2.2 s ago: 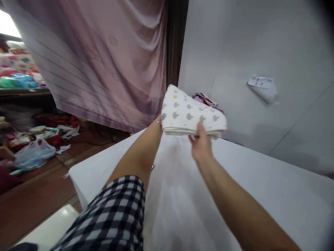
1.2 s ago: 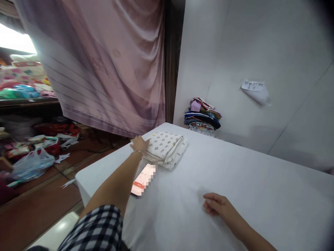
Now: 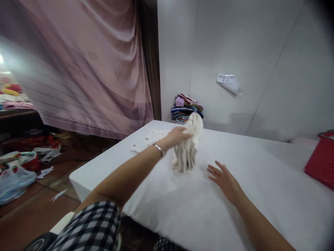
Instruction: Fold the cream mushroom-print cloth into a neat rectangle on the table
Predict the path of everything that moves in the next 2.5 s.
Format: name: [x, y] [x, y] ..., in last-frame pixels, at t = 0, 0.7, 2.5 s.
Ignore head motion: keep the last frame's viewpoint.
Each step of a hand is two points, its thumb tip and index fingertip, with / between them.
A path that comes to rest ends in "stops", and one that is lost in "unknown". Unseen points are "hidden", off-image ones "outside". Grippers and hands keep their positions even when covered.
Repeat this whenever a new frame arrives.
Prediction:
cream mushroom-print cloth: [188, 143] [213, 161] [221, 174]
left hand: [193, 137]/[191, 136] [195, 124]/[195, 122] [193, 115]/[191, 115]
right hand: [223, 166]/[214, 163] [243, 178]/[239, 166] [294, 131]/[296, 137]

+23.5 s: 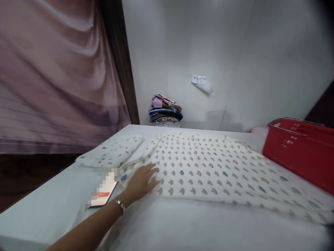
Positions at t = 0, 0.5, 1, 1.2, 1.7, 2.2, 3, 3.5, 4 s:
cream mushroom-print cloth: [209, 167] [200, 162] [193, 177] stops

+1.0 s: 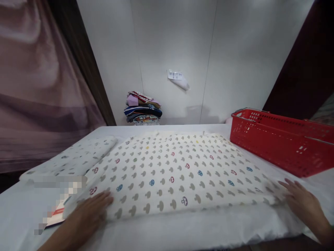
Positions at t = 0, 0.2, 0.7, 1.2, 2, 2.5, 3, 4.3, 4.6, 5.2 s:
cream mushroom-print cloth: [175, 171] [174, 169] [174, 169] [174, 169] [174, 169] [174, 169] [174, 169] [174, 169] [169, 169] [174, 177]
left hand: [99, 216]/[113, 200] [121, 228]/[129, 204] [123, 226]/[130, 204] [123, 224]/[130, 204] unknown

